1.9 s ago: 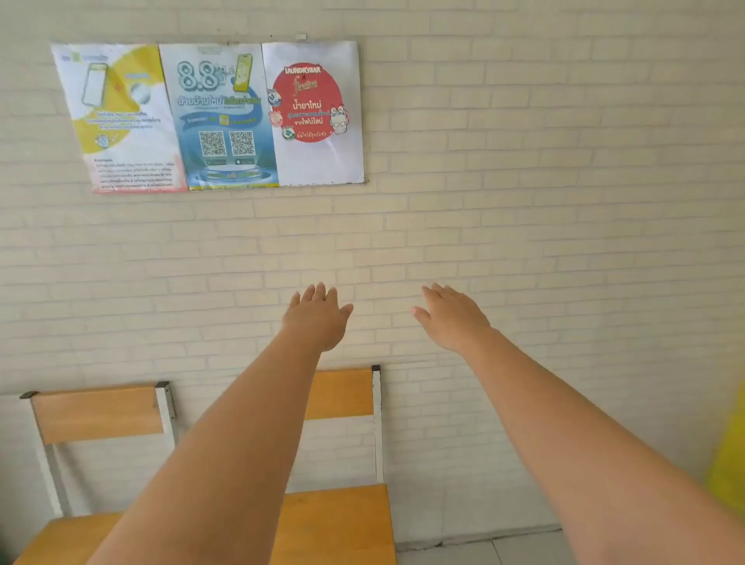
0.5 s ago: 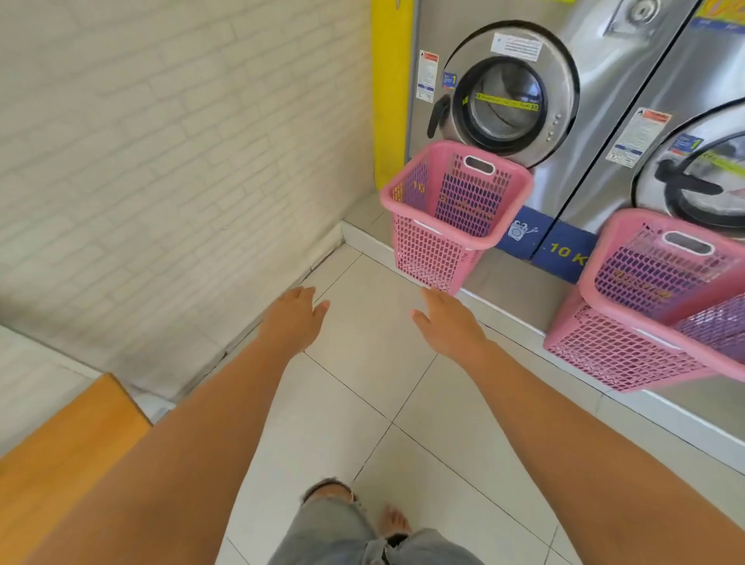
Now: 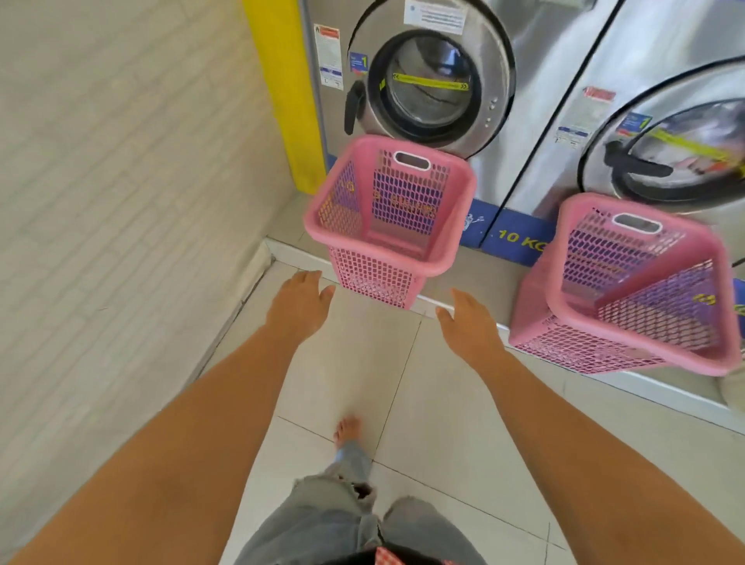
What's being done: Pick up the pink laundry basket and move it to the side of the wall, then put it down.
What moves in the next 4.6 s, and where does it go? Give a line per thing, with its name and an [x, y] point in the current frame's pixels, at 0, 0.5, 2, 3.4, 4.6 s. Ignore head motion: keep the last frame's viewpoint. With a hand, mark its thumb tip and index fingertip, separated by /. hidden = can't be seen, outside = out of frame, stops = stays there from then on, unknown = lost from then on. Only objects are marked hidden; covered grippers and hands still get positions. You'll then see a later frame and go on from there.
pink plastic laundry basket: [390, 219] [390, 219] [387, 245] [256, 370] [205, 451]
left hand: [328, 285]/[315, 270] [336, 201]/[328, 193] [331, 186]/[340, 167] [112, 419]/[97, 388] [71, 551]/[46, 531]
right hand: [442, 310]/[455, 298] [443, 235]/[452, 227] [446, 229]/[453, 204] [294, 293]/[271, 262] [190, 375]/[164, 362]

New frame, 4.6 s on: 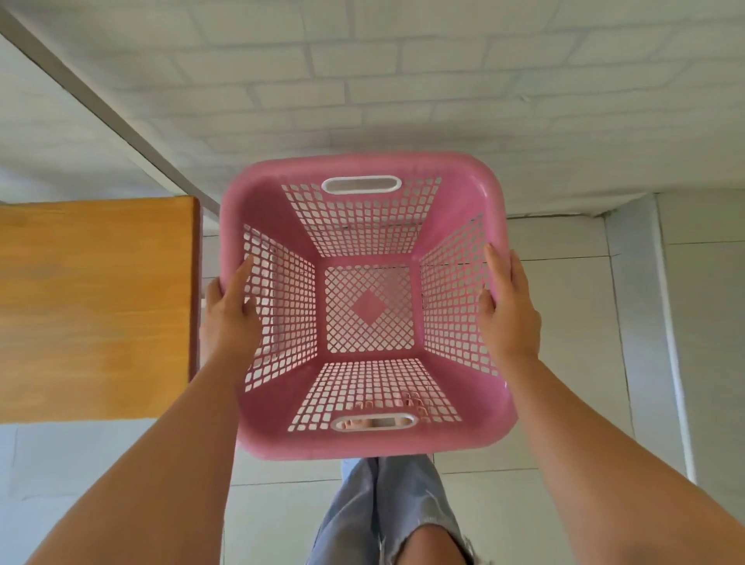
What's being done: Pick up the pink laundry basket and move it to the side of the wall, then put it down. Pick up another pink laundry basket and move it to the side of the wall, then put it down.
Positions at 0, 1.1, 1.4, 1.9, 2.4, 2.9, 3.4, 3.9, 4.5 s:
pink plastic laundry basket: [368, 305] [359, 250] stops
left hand: [246, 302]/[250, 259] [279, 282]/[259, 241] [323, 334]/[305, 290] [557, 509]/[536, 438] outside outside outside outside outside
right hand: [487, 292]/[491, 247] [457, 304]/[474, 264] [513, 393]/[537, 355] outside outside outside outside outside outside

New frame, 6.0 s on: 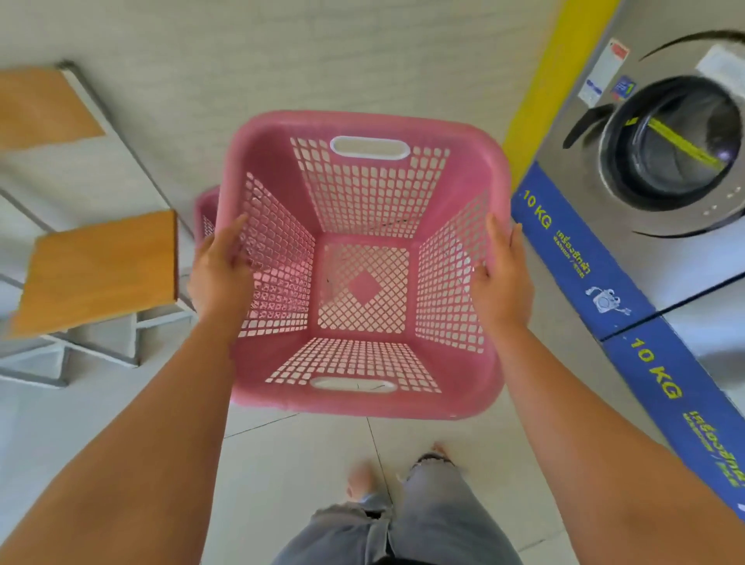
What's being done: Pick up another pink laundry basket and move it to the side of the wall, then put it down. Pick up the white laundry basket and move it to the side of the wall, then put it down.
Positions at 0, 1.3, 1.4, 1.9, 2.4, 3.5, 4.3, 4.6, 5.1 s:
pink plastic laundry basket: [365, 268] [243, 203] [247, 209] [262, 234] [276, 241] stops
left hand: [237, 258]/[245, 215] [151, 187]/[149, 165] [158, 195]/[158, 174] [185, 229]/[190, 213] [213, 234]/[200, 222] [283, 234]/[288, 222] [618, 502]/[622, 467] outside outside
right hand: [486, 270]/[494, 215] [298, 161]/[293, 132] [299, 168]/[294, 141] [306, 198]/[302, 176] [304, 219]/[307, 204] [388, 295]/[415, 287] outside outside outside

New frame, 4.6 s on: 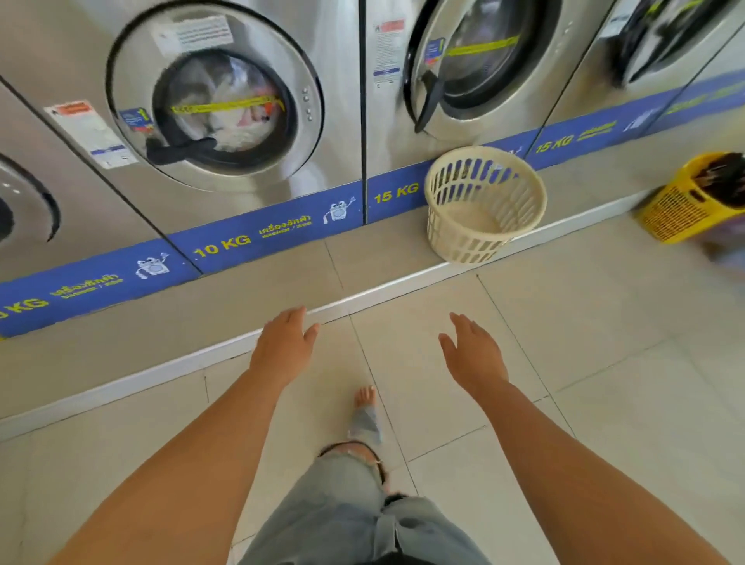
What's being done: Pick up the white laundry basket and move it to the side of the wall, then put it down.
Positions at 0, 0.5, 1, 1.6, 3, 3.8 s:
round white laundry basket: [482, 206] [482, 206] [482, 206] [478, 205] [383, 287] [230, 393]
left hand: [312, 326]/[299, 309] [403, 212]/[390, 204] [443, 184]/[426, 182] [450, 197]/[433, 192] [341, 328]/[322, 307] [181, 503]/[141, 492]
right hand: [445, 334]/[455, 314] [506, 226]/[513, 218] [536, 178]/[537, 173] [532, 174]/[535, 161] [430, 222]/[409, 206] [231, 293]/[199, 288]

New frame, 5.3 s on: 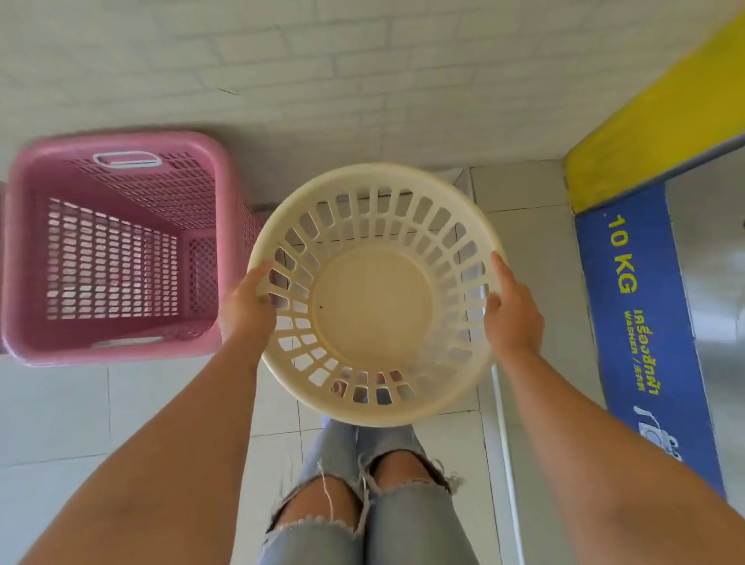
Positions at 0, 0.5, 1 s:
round white laundry basket: [375, 296] [366, 242] [357, 238]
left hand: [256, 302]/[268, 260] [280, 255]/[284, 227] [285, 254]/[280, 232]
right hand: [497, 293]/[500, 254] [453, 240]/[451, 210] [431, 232]/[428, 204]

